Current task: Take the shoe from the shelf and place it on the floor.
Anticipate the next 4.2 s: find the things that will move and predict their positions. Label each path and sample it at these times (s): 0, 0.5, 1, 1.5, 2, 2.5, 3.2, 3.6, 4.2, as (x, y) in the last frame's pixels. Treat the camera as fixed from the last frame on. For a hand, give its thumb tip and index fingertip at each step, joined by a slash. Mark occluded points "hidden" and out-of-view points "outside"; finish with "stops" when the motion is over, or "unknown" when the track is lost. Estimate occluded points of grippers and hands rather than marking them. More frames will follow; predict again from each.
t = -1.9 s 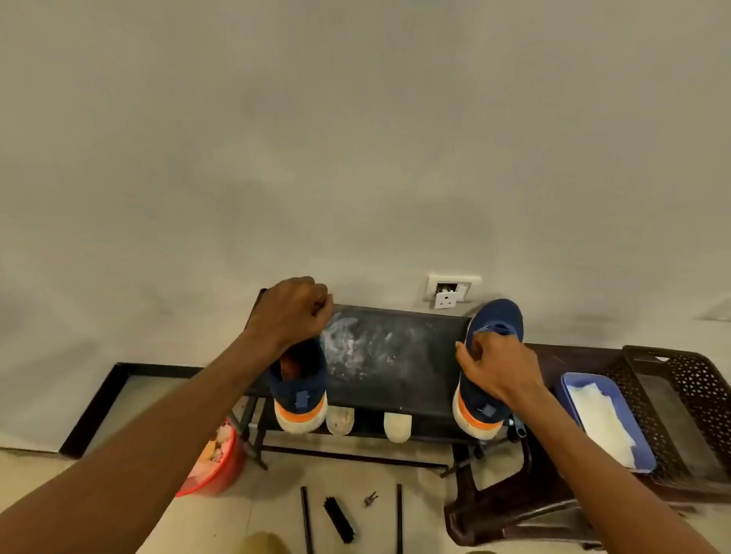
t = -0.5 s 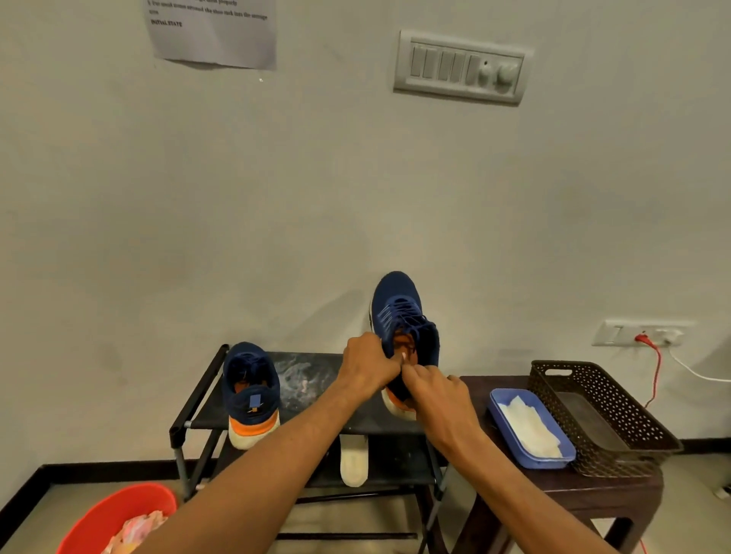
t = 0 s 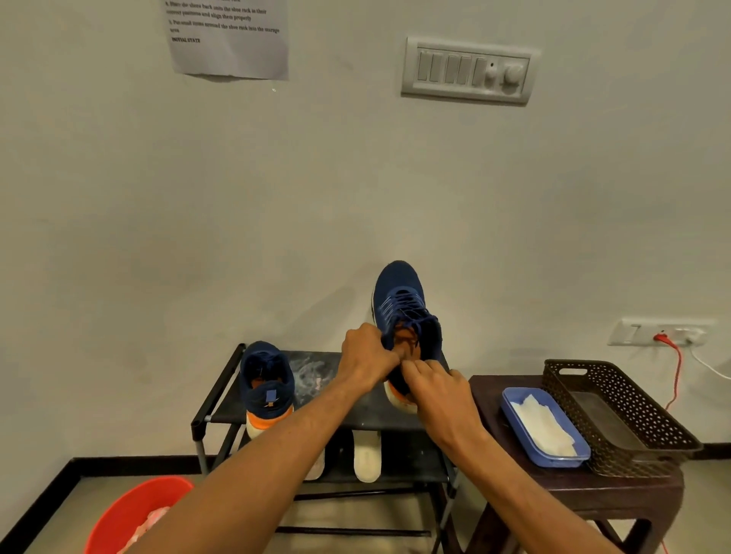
navy sneaker with orange heel: (405, 329) (394, 340) (409, 338) outside outside outside hidden hidden hidden
navy sneaker with orange heel: (267, 386) (267, 386) (267, 386) (267, 386) (267, 386) (267, 386) (267, 386) (263, 387) (332, 343)
left hand: (404, 344)/(389, 358) (282, 406)/(268, 393) (414, 347)/(395, 366) (715, 529)/(700, 546) outside outside (377, 397)/(378, 378) (259, 415)/(263, 386) (332, 371)/(343, 361)
right hand: (422, 416)/(413, 384) (408, 411)/(398, 383) (428, 434)/(418, 390) outside outside outside (420, 409)/(420, 378) (267, 410)/(266, 374) (349, 373)/(349, 363)

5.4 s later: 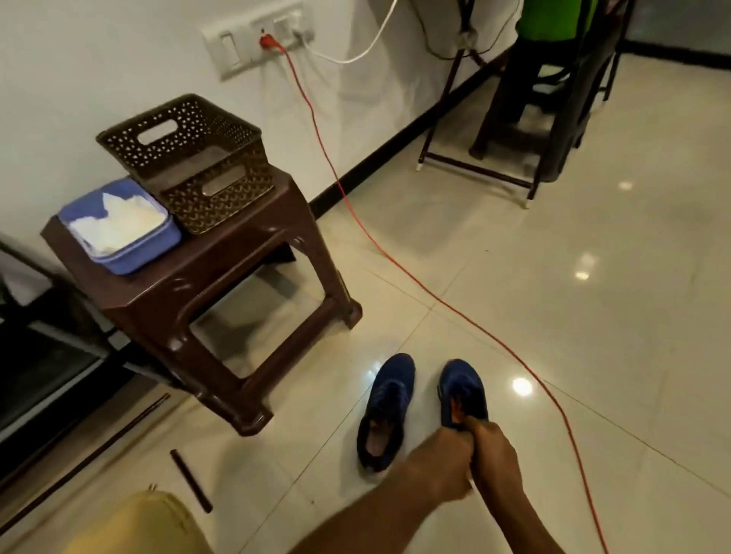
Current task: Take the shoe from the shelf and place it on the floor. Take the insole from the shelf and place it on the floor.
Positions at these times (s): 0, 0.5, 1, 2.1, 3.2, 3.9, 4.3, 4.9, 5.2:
navy sneaker with orange heel: (463, 402) (448, 420) hidden hidden hidden hidden hidden hidden hidden
left hand: (466, 473)/(467, 444) (447, 503)/(442, 474) unknown

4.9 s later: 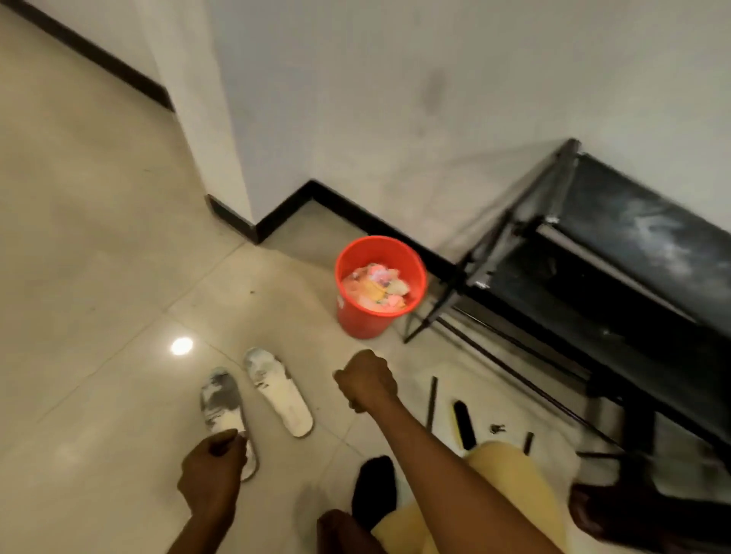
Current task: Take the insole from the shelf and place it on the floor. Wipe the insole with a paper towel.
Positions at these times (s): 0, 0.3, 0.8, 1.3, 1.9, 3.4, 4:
left hand: (247, 434)/(242, 440) (398, 350)/(391, 344) outside outside outside outside outside
right hand: (334, 375)/(348, 377) (539, 342)/(537, 356) outside outside outside outside outside

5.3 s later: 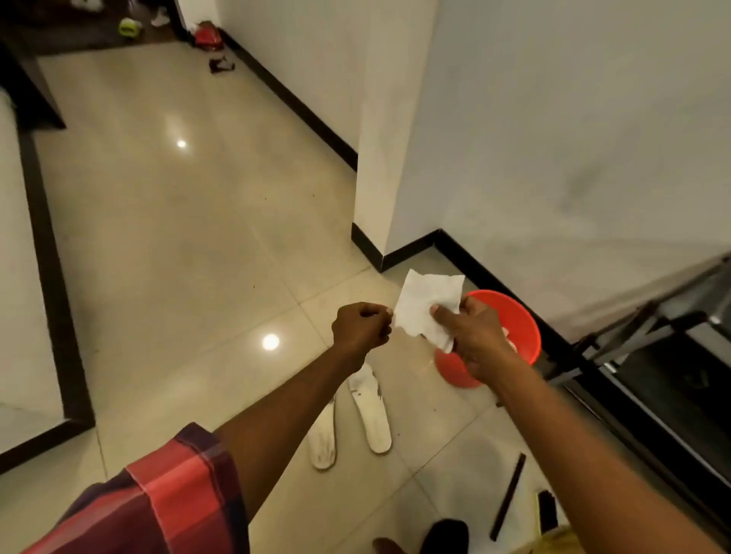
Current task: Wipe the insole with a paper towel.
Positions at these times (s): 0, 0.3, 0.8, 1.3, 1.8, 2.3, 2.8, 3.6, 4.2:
white insole with green underside: (370, 406) (370, 406) (374, 391) (416, 352) outside hidden hidden hidden hidden
white paper towel: (428, 306) (402, 377) (399, 393) (393, 381) outside hidden hidden hidden hidden
left hand: (387, 317)/(388, 317) (365, 391)/(366, 396) (382, 412)/(374, 417) (409, 324)/(428, 345) (706, 376)/outside unknown
right hand: (432, 312)/(439, 303) (407, 384)/(410, 378) (404, 377)/(408, 395) (407, 402)/(398, 382) outside unknown

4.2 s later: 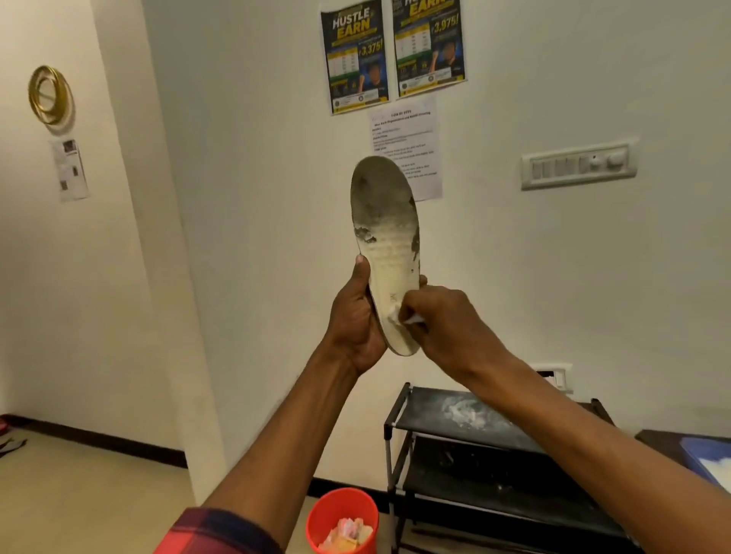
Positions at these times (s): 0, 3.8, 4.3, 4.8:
white insole with green underside: (388, 256) hidden (435, 246) (456, 248)
white paper towel: (403, 315) hidden (447, 239) (442, 207)

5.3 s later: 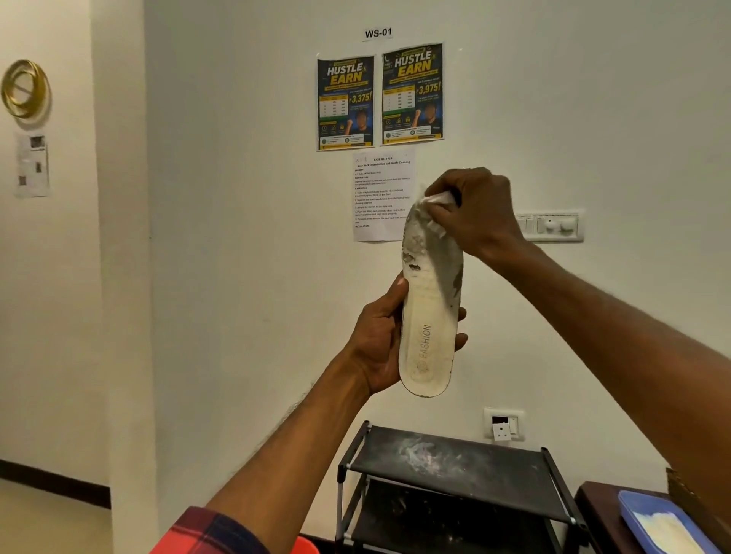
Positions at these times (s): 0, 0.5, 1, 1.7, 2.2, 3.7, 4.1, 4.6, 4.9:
white insole with green underside: (432, 297) (419, 296) (410, 278) (409, 259) (426, 277) (430, 316) (423, 333) (426, 330) (425, 341)
white paper towel: (436, 204) (450, 221) (448, 251) (432, 338) (466, 230) (456, 282) (466, 288) (478, 296) (464, 290)
left hand: (412, 280)/(446, 284) (400, 280)/(434, 282) (386, 266)/(421, 261) (390, 247)/(428, 254) (405, 266)/(437, 268) (438, 335)/(441, 274) (424, 359)/(434, 290) (427, 360)/(437, 289) (428, 368)/(439, 298)
right hand: (425, 203)/(429, 190) (440, 228)/(437, 219) (435, 262)/(435, 253) (418, 354)/(418, 337) (454, 221)/(459, 220) (451, 274)/(459, 273) (458, 283)/(462, 283) (464, 294)/(469, 290) (454, 286)/(456, 281)

